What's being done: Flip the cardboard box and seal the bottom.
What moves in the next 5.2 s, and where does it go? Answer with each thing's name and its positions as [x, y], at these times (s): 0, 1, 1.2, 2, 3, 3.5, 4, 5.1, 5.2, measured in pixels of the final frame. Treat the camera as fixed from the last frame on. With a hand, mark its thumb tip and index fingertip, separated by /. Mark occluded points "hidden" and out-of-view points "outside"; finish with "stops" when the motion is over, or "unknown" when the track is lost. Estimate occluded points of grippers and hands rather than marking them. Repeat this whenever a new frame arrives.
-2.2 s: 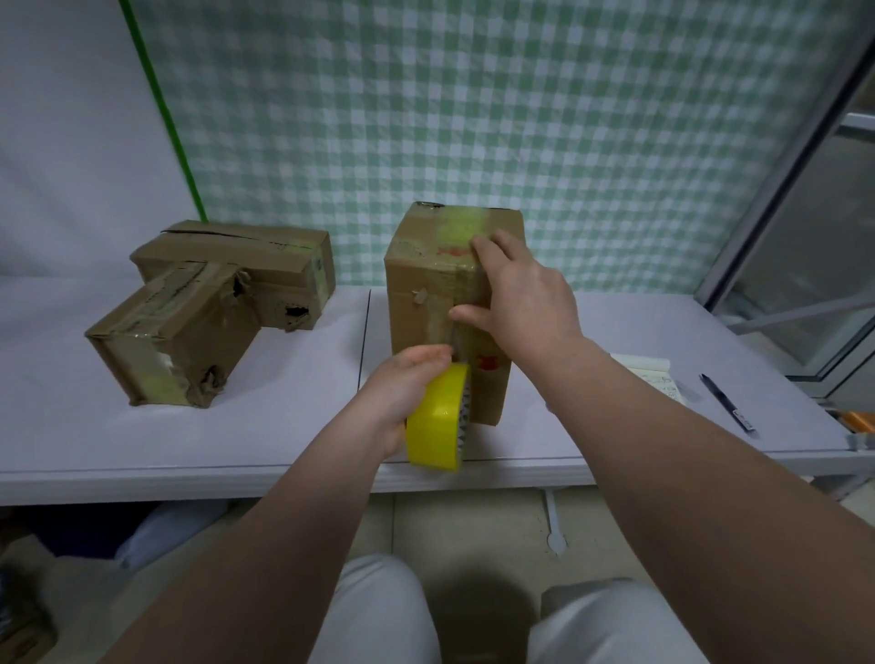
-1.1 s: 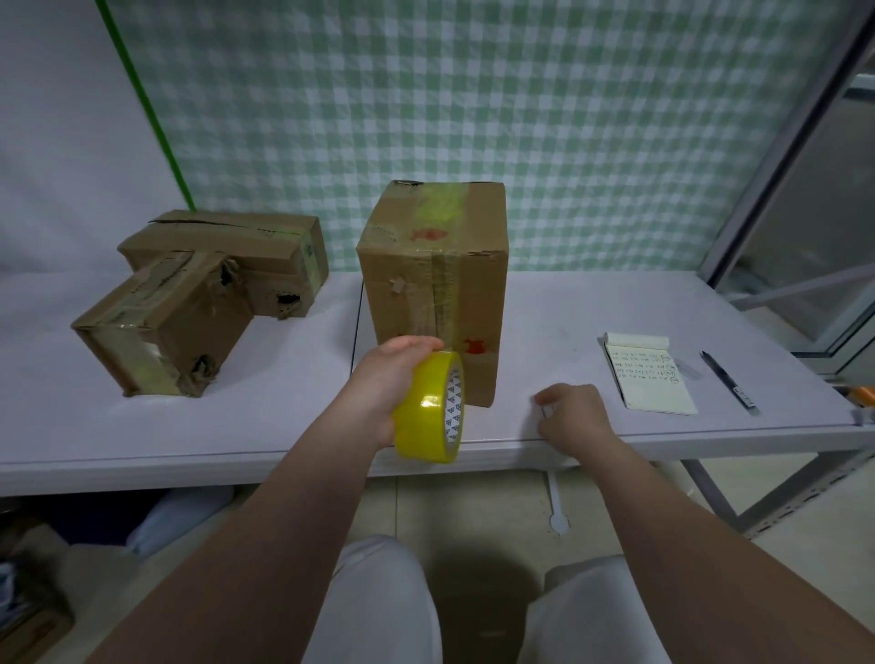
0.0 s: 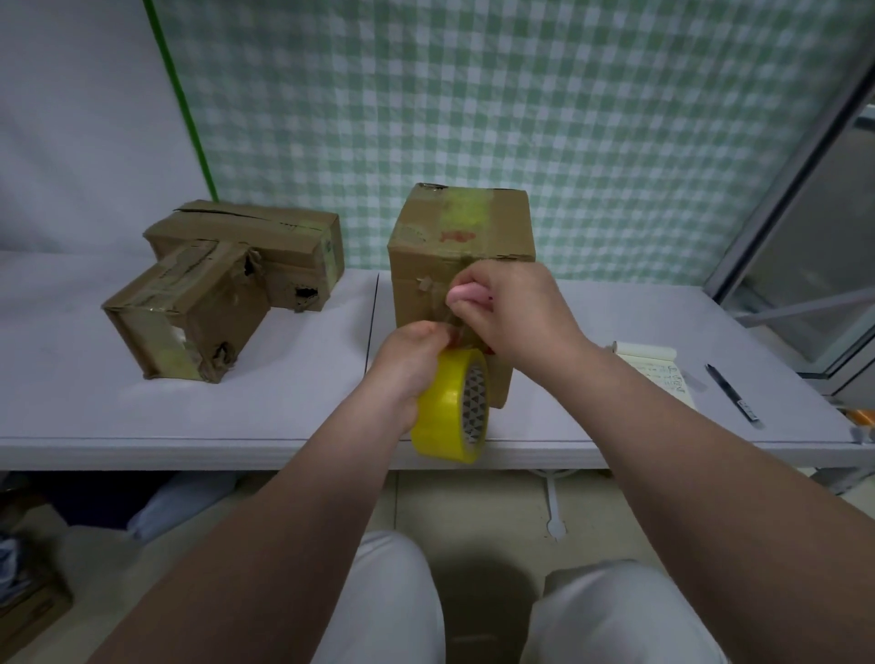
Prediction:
large cardboard box with white label: [454, 281] [454, 281] [454, 281] [454, 281] [454, 281] [454, 281] [467, 293] [361, 285] [361, 281]
yellow tape roll: [451, 405] [447, 466] [454, 480] [480, 480] [561, 388] stops
small pink cutter: [469, 294] [513, 376] [522, 391] [554, 398] hidden hidden hidden [635, 429] [635, 429]
left hand: [455, 325]/[469, 334] [484, 393]/[483, 393] [494, 412]/[494, 400] [511, 422]/[518, 413] [553, 412]/[588, 406] [498, 257]/[482, 211] [492, 264]/[469, 227] [291, 312]/[253, 280] [301, 357]/[264, 287]
right hand: [455, 290]/[451, 289] [516, 385]/[500, 392] [488, 398]/[489, 414] [519, 405]/[522, 417] [617, 395]/[608, 375] [575, 281]/[578, 260] [477, 250]/[493, 213] [404, 273]/[411, 286] [405, 280]/[412, 305]

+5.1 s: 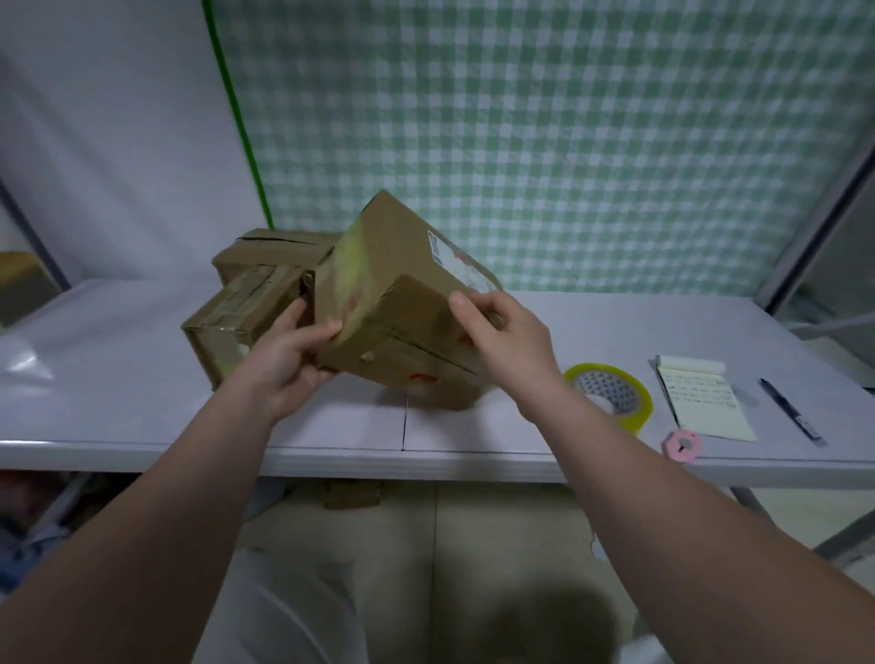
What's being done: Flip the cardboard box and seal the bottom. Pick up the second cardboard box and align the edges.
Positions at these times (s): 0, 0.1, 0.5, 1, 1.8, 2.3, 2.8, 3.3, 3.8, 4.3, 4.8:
large cardboard box with white label: [406, 304] [406, 300] [431, 310] [644, 252] [742, 289] [706, 294] stops
small cardboard box with torn holes: [243, 322] [243, 322] [243, 322] [243, 322] [243, 322] [243, 322] [243, 322] [370, 349] [451, 386] stops
left hand: [345, 329]/[309, 301] [354, 371]/[319, 307] [335, 286]/[374, 303] [566, 243]/[583, 256] [694, 304]/[704, 304] [475, 275]/[476, 279] [279, 324]/[237, 291] [327, 334]/[323, 334] [399, 381]/[402, 375] [461, 432]/[452, 426] [436, 433]/[437, 422]
right hand: [450, 293]/[455, 304] [451, 299]/[457, 322] [484, 302]/[507, 297] [719, 235]/[707, 239] [767, 267]/[773, 266] [559, 279]/[553, 289] [413, 335]/[408, 344] [425, 349]/[423, 341] [478, 392]/[478, 373] [469, 401]/[462, 397] [460, 417]/[447, 414]

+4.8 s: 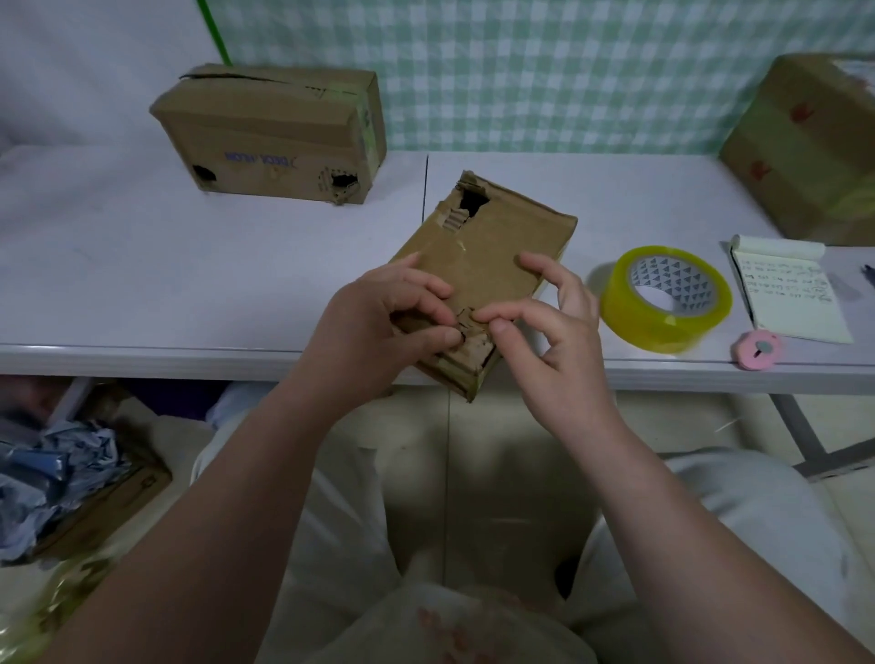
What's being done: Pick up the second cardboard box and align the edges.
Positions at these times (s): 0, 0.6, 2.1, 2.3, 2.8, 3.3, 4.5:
small cardboard box with torn holes: [481, 277] [479, 281] [495, 283] [494, 283] [498, 290] [501, 298] [504, 303]
left hand: [456, 339]/[457, 325] [455, 322]/[458, 308] [465, 330]/[455, 323] [466, 327]/[454, 315] [454, 338]/[448, 313] [454, 346]/[438, 317] [434, 335]/[438, 327]
right hand: [487, 319]/[471, 315] [477, 325]/[480, 309] [472, 360]/[493, 344] [470, 359]/[490, 346] [468, 360]/[488, 358] [468, 367]/[490, 375] [463, 374]/[483, 376]

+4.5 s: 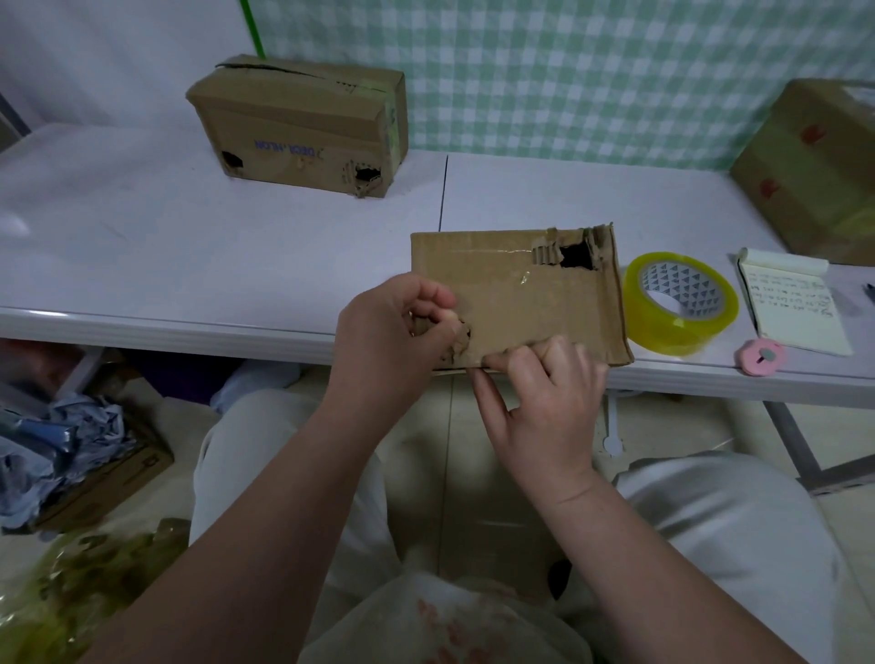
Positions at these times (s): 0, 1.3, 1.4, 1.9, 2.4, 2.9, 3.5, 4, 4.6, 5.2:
small cardboard box with torn holes: [520, 297] [515, 288] [517, 288] [518, 292] [520, 293] [516, 292] [514, 288] [514, 290] [480, 273] [476, 265]
left hand: [455, 320]/[462, 310] [453, 309]/[462, 311] [453, 307]/[463, 304] [450, 304]/[450, 315] [453, 333]/[452, 318] [448, 323]/[437, 320] [445, 313]/[448, 313] [443, 277]/[453, 248] [464, 293]/[473, 272] [488, 319]/[504, 297]
right hand: [480, 359]/[500, 361] [470, 337]/[481, 312] [471, 339]/[480, 311] [464, 358]/[480, 327] [462, 340]/[480, 319] [455, 313]/[454, 305] [452, 307]/[453, 309] [498, 327]/[478, 296] [530, 273]/[519, 251] [520, 296]/[521, 257]

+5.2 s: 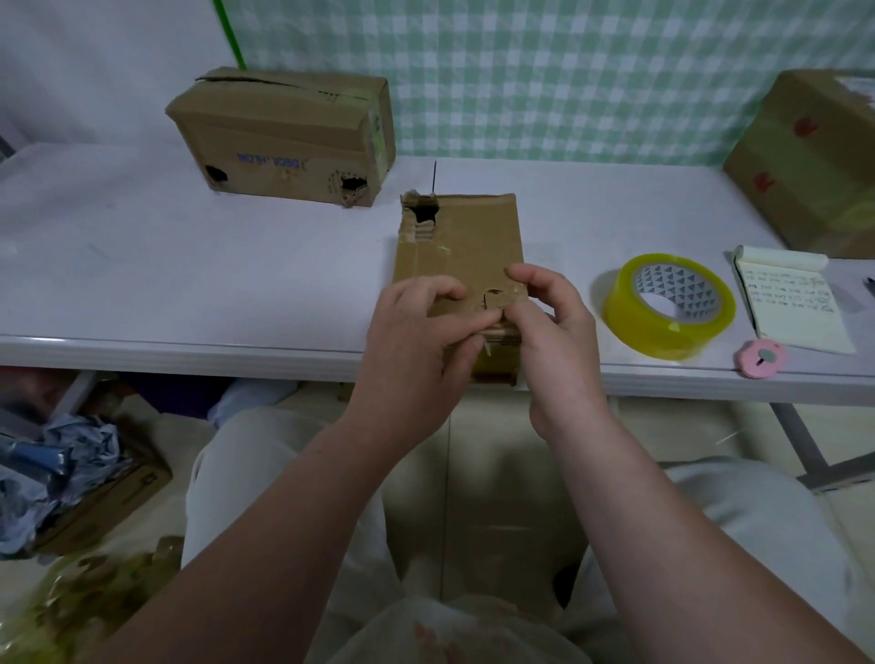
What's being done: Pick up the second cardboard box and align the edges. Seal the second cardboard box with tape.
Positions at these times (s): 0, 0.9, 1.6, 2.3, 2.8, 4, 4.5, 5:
yellow tape roll: [670, 304] [670, 304] [646, 306] [642, 374] [626, 382] [619, 357] [604, 434] [575, 406]
left hand: [476, 333]/[492, 309] [481, 324]/[493, 306] [498, 303]/[498, 278] [641, 421]/[639, 336] [606, 376]/[603, 346] [541, 340]/[551, 334] [555, 307]/[571, 313] [542, 292]/[547, 224]
right hand: [509, 306]/[507, 266] [508, 295]/[490, 266] [633, 322]/[640, 303] [661, 323]/[621, 328] [660, 318]/[622, 324] [630, 339]/[677, 299] [561, 356]/[594, 403] [578, 368]/[578, 381]

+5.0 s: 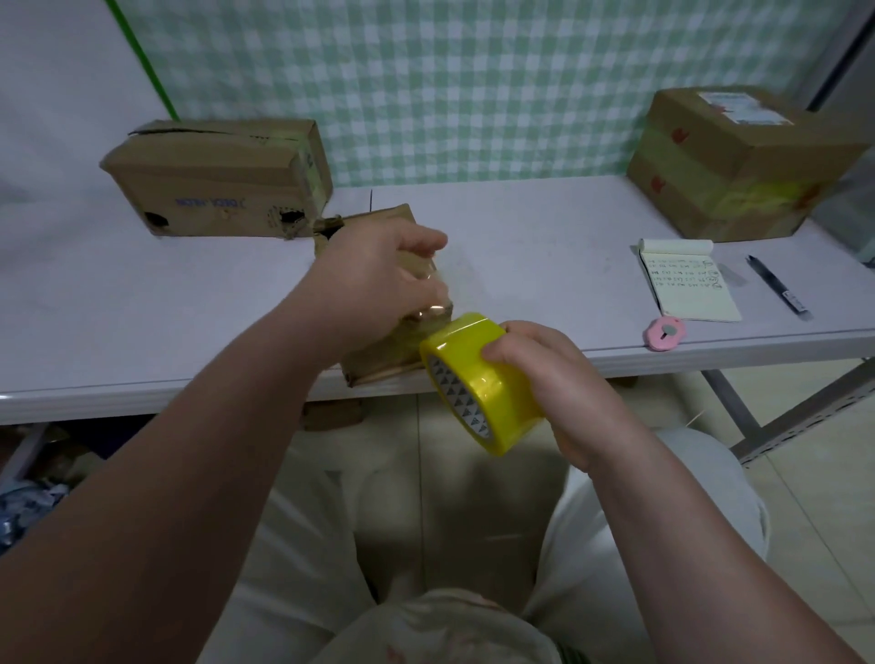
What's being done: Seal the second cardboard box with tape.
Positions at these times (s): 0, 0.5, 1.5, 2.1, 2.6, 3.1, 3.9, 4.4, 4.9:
yellow tape roll: [480, 382] [447, 367] [441, 388] stops
left hand: [449, 291]/[448, 233] [426, 248]/[422, 267] [422, 241]/[409, 248] [428, 243]/[413, 251] [424, 242]/[407, 236] [431, 286]/[456, 265] [407, 302]/[434, 262] [404, 278]/[395, 238] [419, 317]/[451, 284]
right hand: [483, 351]/[488, 364] [436, 347]/[440, 359] [445, 340]/[454, 373] [444, 332]/[463, 371] [445, 332]/[458, 370] [445, 337]/[463, 372] [445, 329]/[447, 359] [438, 324]/[444, 356] [440, 331]/[446, 364]

